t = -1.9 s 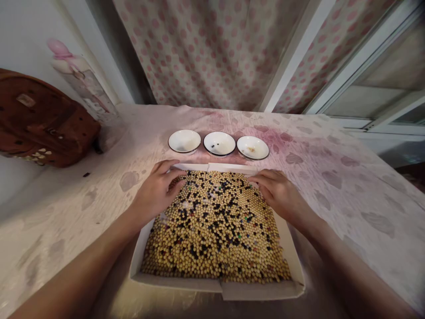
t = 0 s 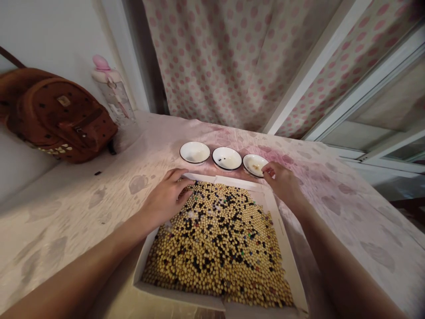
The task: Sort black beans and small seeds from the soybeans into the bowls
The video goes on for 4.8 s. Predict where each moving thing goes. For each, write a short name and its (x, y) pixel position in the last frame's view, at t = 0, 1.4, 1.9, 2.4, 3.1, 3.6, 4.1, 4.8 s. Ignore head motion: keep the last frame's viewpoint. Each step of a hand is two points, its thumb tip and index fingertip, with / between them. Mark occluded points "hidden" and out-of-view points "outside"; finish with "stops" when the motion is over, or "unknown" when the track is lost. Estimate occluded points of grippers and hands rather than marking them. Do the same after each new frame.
black bean: hidden hidden hidden hidden hidden (228, 196) (230, 164) (229, 159)
left hand: (190, 189)/(197, 185) (226, 240)/(238, 209) (219, 212)/(222, 208) (229, 204)/(231, 203) (225, 198)/(228, 197) (224, 197)/(225, 200) (226, 172)/(228, 175) (234, 192)/(237, 191)
right hand: (267, 172)/(263, 172) (260, 195)/(254, 196) (259, 194)/(253, 196) (259, 194)/(253, 198) stops

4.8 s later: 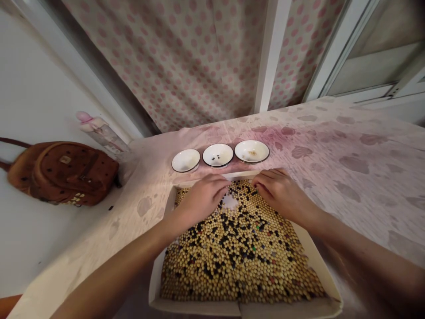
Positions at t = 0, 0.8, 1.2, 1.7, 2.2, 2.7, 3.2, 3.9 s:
left hand: (229, 188)/(234, 185) (242, 213)/(241, 186) (232, 224)/(228, 194) (252, 215)/(248, 185) (247, 222)/(242, 191) (250, 226)/(244, 194) (256, 220)/(246, 189) (238, 192)/(240, 183)

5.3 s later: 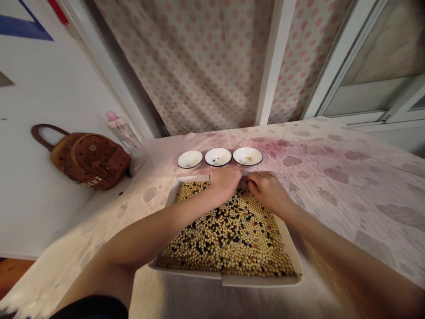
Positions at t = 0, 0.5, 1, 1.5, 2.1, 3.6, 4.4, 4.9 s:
right hand: (252, 181)/(248, 186) (252, 181)/(249, 186) (252, 180)/(248, 185) (254, 179)/(249, 183) (255, 177)/(250, 181) (267, 177)/(277, 186) (252, 180)/(250, 184) (245, 185)/(245, 191)

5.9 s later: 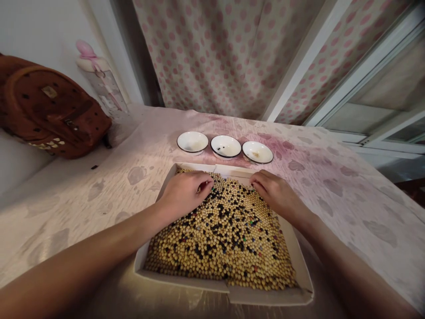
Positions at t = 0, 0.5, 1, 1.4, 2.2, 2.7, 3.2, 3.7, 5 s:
right hand: (254, 181)/(251, 187) (253, 182)/(251, 187) (257, 186)/(256, 191) (258, 181)/(256, 187) (252, 182)/(250, 188) (269, 158)/(266, 158) (271, 161)/(265, 160) (261, 180)/(255, 185) (263, 180)/(257, 185)

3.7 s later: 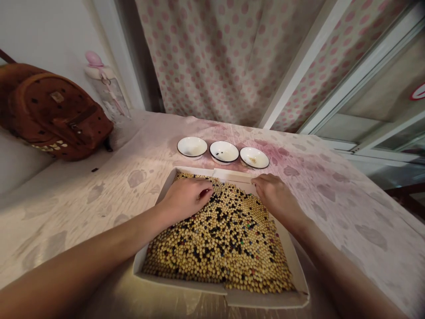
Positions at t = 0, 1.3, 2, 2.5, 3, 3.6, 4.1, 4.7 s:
right hand: (258, 184)/(252, 189) (260, 184)/(255, 189) (267, 195)/(266, 203) (260, 190)/(258, 197) (262, 192)/(262, 198) (256, 188)/(254, 192) (261, 172)/(257, 173) (264, 182)/(260, 184)

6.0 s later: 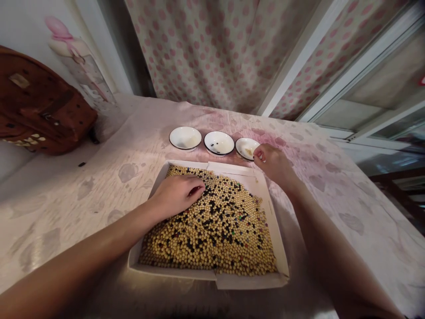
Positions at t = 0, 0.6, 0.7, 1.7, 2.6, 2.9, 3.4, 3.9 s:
right hand: (258, 156)/(255, 156) (263, 195)/(255, 187) (262, 194)/(255, 189) (269, 183)/(259, 183) (258, 197)/(255, 206) (241, 183)/(232, 187) (243, 191)/(238, 200) (260, 187)/(247, 185)

